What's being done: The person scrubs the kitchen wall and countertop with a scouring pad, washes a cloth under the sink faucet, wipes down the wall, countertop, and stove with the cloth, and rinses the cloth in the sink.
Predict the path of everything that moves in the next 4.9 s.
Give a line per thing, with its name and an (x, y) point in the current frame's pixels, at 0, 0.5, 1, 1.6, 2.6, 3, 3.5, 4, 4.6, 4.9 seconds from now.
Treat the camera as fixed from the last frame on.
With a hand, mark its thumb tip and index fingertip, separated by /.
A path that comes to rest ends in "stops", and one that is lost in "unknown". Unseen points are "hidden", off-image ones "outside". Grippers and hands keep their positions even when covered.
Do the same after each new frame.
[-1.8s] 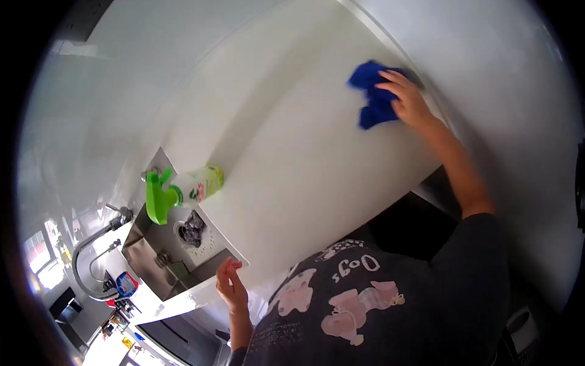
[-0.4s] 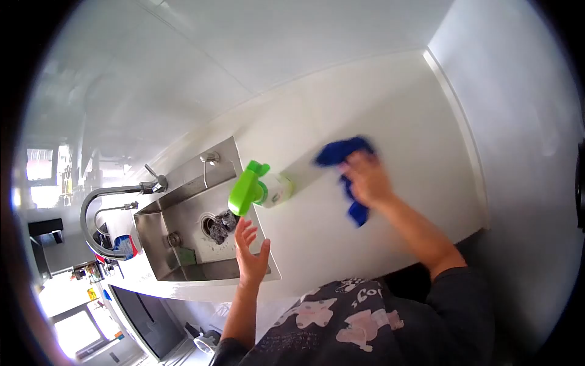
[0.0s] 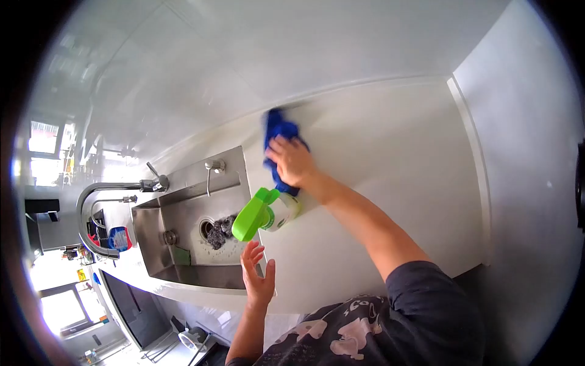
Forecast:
blue cloth: (282, 145) (433, 93) (272, 109) (345, 88) (451, 81) (420, 44) (351, 86) (298, 121) (172, 167) (177, 179)
left hand: (273, 262)/(251, 242) (252, 280)/(242, 268) (241, 280)/(233, 269) (241, 277)/(235, 268) (257, 273)/(254, 268) (251, 285)/(249, 277) (238, 305)/(238, 300) (201, 299)/(200, 295) (177, 300)/(177, 298) (181, 290)/(181, 289)
right hand: (283, 160)/(275, 150) (456, 88)/(460, 83) (262, 130)/(252, 118) (335, 100)/(324, 92) (441, 88)/(435, 73) (440, 40)/(433, 27) (361, 85)/(344, 80) (288, 73)/(277, 60) (173, 170)/(164, 160) (179, 188)/(176, 184)

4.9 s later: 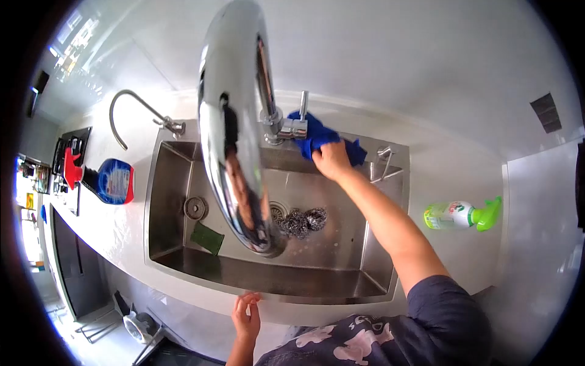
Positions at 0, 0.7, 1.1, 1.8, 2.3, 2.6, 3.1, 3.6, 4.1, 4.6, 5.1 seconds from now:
blue cloth: (322, 139) (325, 109) (416, 136) (400, 185) (403, 251) (461, 271) (479, 162) (502, 180) (497, 266) (431, 259) (339, 306)
green and white spray bottle: (461, 216) (461, 216) (461, 216) (461, 216) (461, 216) (461, 216) (464, 214) (473, 188) (474, 178) (468, 182) (468, 182)
left hand: (252, 301)/(256, 299) (253, 297)/(255, 296) (233, 296)/(236, 294) (245, 290)/(249, 289) (291, 285)/(297, 282) (409, 270)/(421, 246) (475, 224)/(479, 203) (484, 190)/(485, 174) (485, 175)/(482, 163) (410, 244)/(416, 226) (191, 347)/(185, 339)
right hand: (316, 151)/(314, 144) (327, 117)/(320, 114) (418, 136)/(419, 132) (405, 188)/(403, 174) (402, 260)/(401, 249) (463, 272)/(471, 262) (467, 163)/(470, 158) (496, 188)/(498, 184) (485, 271)/(490, 268) (411, 284)/(417, 276) (340, 317)/(335, 312)

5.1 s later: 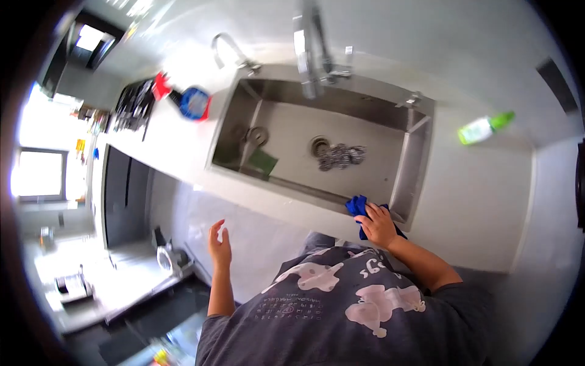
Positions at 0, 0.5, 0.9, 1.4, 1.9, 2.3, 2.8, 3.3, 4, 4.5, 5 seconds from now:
blue cloth: (363, 212) (230, 174) (201, 139) (228, 161) (295, 133) (318, 132) (318, 140) (314, 138) (329, 122) (321, 139) (311, 130)
left hand: (226, 230)/(224, 222) (190, 240)/(187, 234) (172, 218)/(169, 212) (228, 162)/(226, 136) (288, 131)/(291, 119) (313, 127)/(316, 114) (315, 123)/(320, 112) (317, 115)/(322, 104) (335, 114)/(339, 120) (328, 140)/(319, 112) (312, 105)/(317, 107)
right hand: (363, 224)/(359, 217) (229, 190)/(226, 184) (197, 149)/(196, 145) (222, 153)/(224, 139) (358, 71)/(355, 60) (349, 89)/(351, 91) (341, 107)/(329, 108) (325, 119)/(329, 111) (325, 108)/(335, 110) (331, 114)/(329, 112) (331, 115)/(329, 114)

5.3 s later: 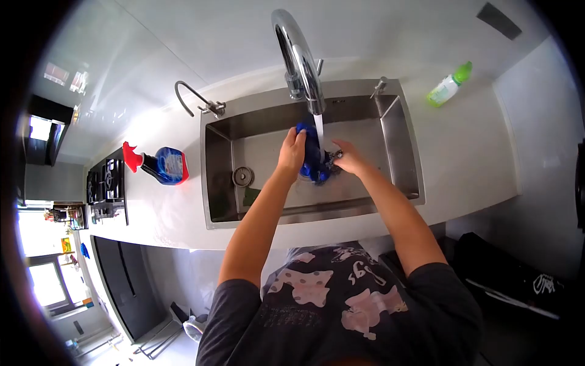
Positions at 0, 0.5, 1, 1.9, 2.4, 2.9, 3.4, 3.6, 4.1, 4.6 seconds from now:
blue cloth: (312, 154) (282, 181) (279, 186) (319, 151) (330, 155) (329, 156) (333, 156) (324, 155) (319, 157) (328, 162)
steel wool scouring pads: (334, 162) (326, 169) (245, 153) stops
left hand: (304, 129)/(308, 133) (273, 180)/(276, 183) (275, 179)/(279, 181) (315, 146)/(332, 148) (318, 149)/(332, 151) (319, 162)/(320, 157) (327, 155)/(331, 146) (317, 144)/(323, 142) (317, 140)/(329, 141) (319, 137)/(332, 142)
right hand: (332, 159)/(330, 140) (335, 173)/(334, 166) (291, 175)/(280, 163) (307, 152)/(314, 150) (317, 149)/(323, 153) (324, 136)/(329, 139) (331, 163)/(337, 144) (324, 144)/(327, 141) (307, 147)/(317, 138) (324, 137)/(333, 132)

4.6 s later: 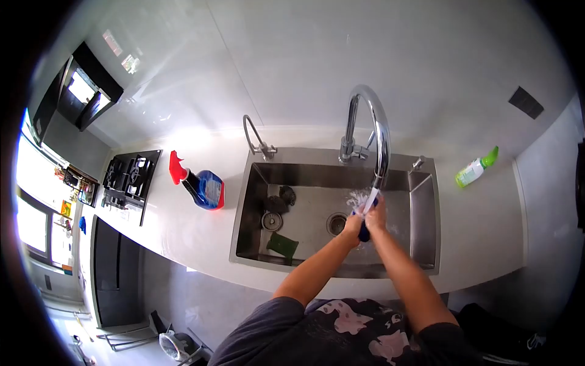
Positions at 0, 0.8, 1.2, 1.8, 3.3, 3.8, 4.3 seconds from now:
blue cloth: (363, 227) (357, 224) (359, 234) (365, 212) (351, 220) (358, 228) (363, 209)
left hand: (361, 203)/(370, 209) (352, 216)/(355, 205) (358, 210)/(359, 206) (359, 199)/(375, 204) (352, 220)/(347, 208) (358, 216)/(358, 203) (352, 197)/(359, 201)
right hand: (364, 204)/(371, 200) (359, 214)/(361, 214) (361, 218)/(366, 211) (343, 213)/(352, 207) (360, 208)/(363, 211) (367, 207)/(367, 210) (368, 205)/(367, 198)

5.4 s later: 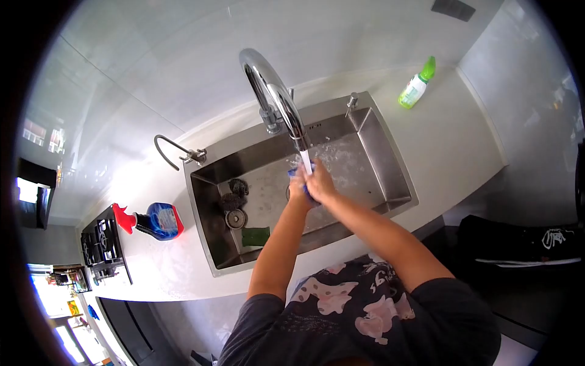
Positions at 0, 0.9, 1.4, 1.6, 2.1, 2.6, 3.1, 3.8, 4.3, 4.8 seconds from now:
blue cloth: (305, 185) (310, 185) (308, 181) (311, 185) (318, 194) (305, 182) (304, 193) (317, 188) (318, 180) (308, 192)
left hand: (298, 165)/(308, 168) (299, 178)/(290, 173) (296, 175)/(295, 165) (304, 184)/(298, 166) (308, 179)/(306, 173) (290, 163)/(289, 158) (293, 172)/(306, 166) (307, 175)/(312, 175) (301, 191)/(297, 184) (302, 172)/(305, 167)
right hand: (301, 168)/(312, 161) (318, 171)/(320, 174) (311, 161)/(319, 163) (306, 159)/(311, 164) (313, 167)/(312, 165) (309, 181)/(306, 178) (291, 206)/(298, 191) (308, 168)/(314, 164) (319, 172)/(314, 169) (308, 177)/(308, 172)

